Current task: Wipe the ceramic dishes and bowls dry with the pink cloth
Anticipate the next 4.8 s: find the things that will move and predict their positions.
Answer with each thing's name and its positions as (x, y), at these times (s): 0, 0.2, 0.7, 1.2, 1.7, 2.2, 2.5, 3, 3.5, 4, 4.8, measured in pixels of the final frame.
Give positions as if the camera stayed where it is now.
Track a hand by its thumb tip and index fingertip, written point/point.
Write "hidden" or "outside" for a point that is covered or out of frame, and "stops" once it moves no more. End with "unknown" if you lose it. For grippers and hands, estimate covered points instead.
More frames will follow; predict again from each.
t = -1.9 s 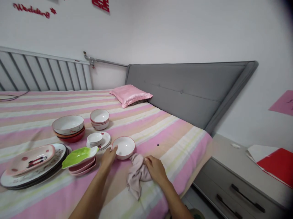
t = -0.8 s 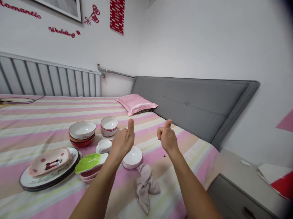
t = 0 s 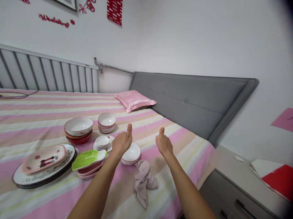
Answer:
left hand: (130, 125)/(130, 143) (131, 124)/(131, 143) (131, 125)/(132, 142) (134, 125)/(132, 145) (135, 126)/(130, 150) (135, 127)/(130, 151) (137, 126)/(131, 152) (134, 146)/(131, 162) (132, 145)/(130, 160) (133, 146)/(127, 160) (129, 135)/(134, 156)
right hand: (161, 129)/(156, 143) (161, 129)/(156, 143) (161, 129)/(157, 144) (166, 126)/(161, 147) (174, 130)/(164, 152) (173, 130)/(164, 152) (167, 129)/(162, 153) (155, 147)/(153, 160) (157, 155)/(157, 165) (156, 145)/(154, 158) (175, 137)/(160, 152)

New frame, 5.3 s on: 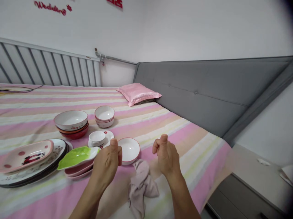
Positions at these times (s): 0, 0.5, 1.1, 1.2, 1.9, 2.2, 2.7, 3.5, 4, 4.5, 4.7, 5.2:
left hand: (114, 139)/(119, 165) (114, 139)/(118, 165) (114, 138)/(117, 165) (114, 139)/(117, 166) (111, 138)/(116, 165) (115, 136)/(117, 162) (120, 138)/(120, 163) (116, 137)/(117, 163) stops
right hand: (165, 134)/(156, 155) (165, 134)/(155, 157) (163, 134)/(155, 157) (163, 134)/(154, 158) (159, 135)/(155, 159) (157, 136)/(154, 160) (167, 134)/(163, 159) stops

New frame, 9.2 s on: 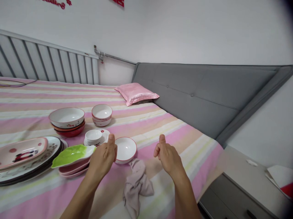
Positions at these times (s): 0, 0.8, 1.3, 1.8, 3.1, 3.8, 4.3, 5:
left hand: (113, 134)/(112, 161) (113, 134)/(112, 161) (114, 135)/(113, 161) (114, 135)/(113, 161) (116, 135)/(114, 161) (116, 135)/(114, 161) (116, 135)/(114, 161) (118, 137)/(112, 152)

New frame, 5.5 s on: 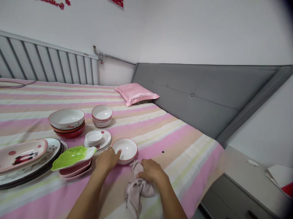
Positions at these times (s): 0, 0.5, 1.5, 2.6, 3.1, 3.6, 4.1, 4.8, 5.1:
white ceramic bowl with red rim: (125, 151) (128, 152) (134, 153) (140, 171) (132, 166) (132, 159) (139, 162) (141, 164) (141, 165)
pink cloth: (138, 186) (162, 154) (163, 149) (137, 153) (141, 153) (151, 154) (172, 153) (144, 160) (142, 159)
right hand: (138, 178)/(141, 170) (170, 136)/(166, 139) (175, 135)/(174, 130) (146, 152)/(139, 142) (148, 153)/(140, 147) (157, 144)/(156, 146) (180, 139)/(176, 140) (155, 168)/(152, 161) (148, 158)/(150, 142)

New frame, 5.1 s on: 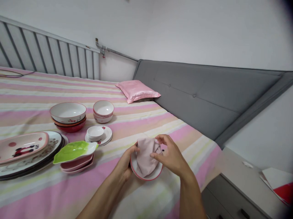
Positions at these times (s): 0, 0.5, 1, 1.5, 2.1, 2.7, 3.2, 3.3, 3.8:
white ceramic bowl with red rim: (146, 162) (145, 168) (140, 157) (135, 149) (137, 145) (140, 160) (140, 154) (140, 153) (138, 145)
pink cloth: (147, 156) (145, 162) (142, 155) (139, 149) (137, 159) (141, 148) (149, 144) (150, 143) (146, 146)
left hand: (142, 151)/(145, 142) (142, 158)/(144, 147) (136, 152)/(135, 139) (131, 148)/(126, 134) (135, 149)/(125, 135) (139, 159)/(143, 146) (136, 157)/(140, 136) (136, 156)/(139, 135) (130, 149)/(130, 132)
right hand: (152, 155)/(154, 139) (150, 150)/(142, 145) (147, 142)/(143, 139) (141, 142)/(140, 141) (133, 147)/(132, 145) (150, 151)/(139, 140) (152, 149)/(145, 136) (153, 148)/(146, 135) (147, 140)/(144, 140)

